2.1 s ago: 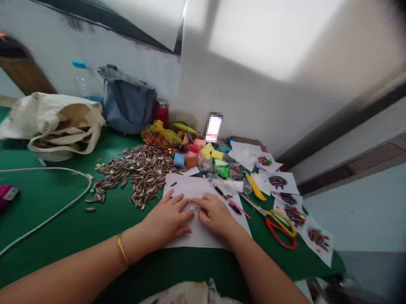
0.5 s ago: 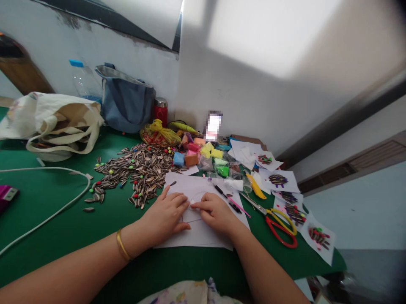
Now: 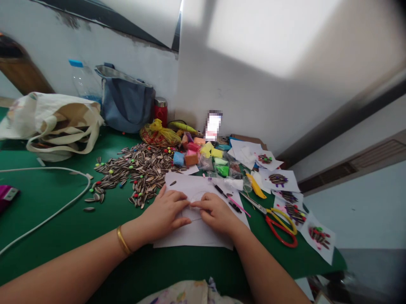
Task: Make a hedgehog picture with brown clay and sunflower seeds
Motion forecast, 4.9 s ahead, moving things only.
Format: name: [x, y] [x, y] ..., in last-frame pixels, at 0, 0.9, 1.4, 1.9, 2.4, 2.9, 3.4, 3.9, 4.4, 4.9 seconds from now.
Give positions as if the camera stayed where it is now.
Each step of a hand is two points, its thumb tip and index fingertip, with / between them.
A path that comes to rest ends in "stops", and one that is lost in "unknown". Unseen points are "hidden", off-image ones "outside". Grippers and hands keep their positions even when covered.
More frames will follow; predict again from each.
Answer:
right hand: [202, 211]/[189, 206] [204, 208]/[192, 205] [201, 214]/[189, 210] [201, 215]/[187, 210] [206, 211]/[194, 212] [205, 213]/[193, 214] [205, 211]/[193, 212] [205, 211]/[194, 212] [206, 210]/[193, 210] [207, 210]/[193, 208]

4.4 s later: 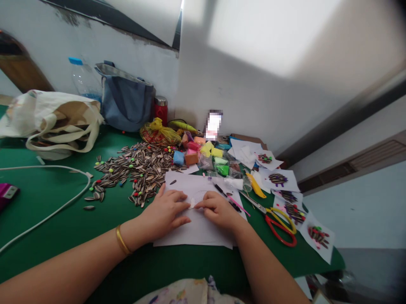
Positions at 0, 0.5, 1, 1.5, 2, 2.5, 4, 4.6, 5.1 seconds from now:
right hand: [206, 209]/[193, 209] [207, 209]/[193, 207] [205, 210]/[192, 208] [204, 213]/[191, 213] [200, 213]/[189, 212] [199, 215]/[187, 212] [201, 214]/[189, 213] stops

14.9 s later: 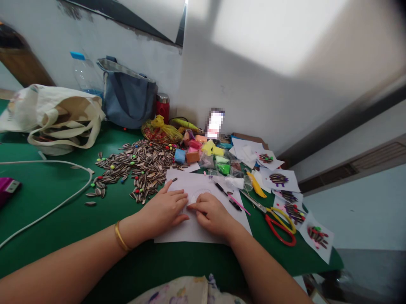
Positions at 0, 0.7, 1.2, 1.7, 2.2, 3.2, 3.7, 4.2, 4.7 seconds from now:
right hand: [198, 213]/[186, 209] [200, 210]/[190, 210] [199, 209]/[189, 205] [199, 208]/[189, 205] [203, 202]/[193, 197] [203, 203]/[193, 200] [204, 208]/[193, 205] [201, 211]/[190, 207] [201, 212]/[188, 207]

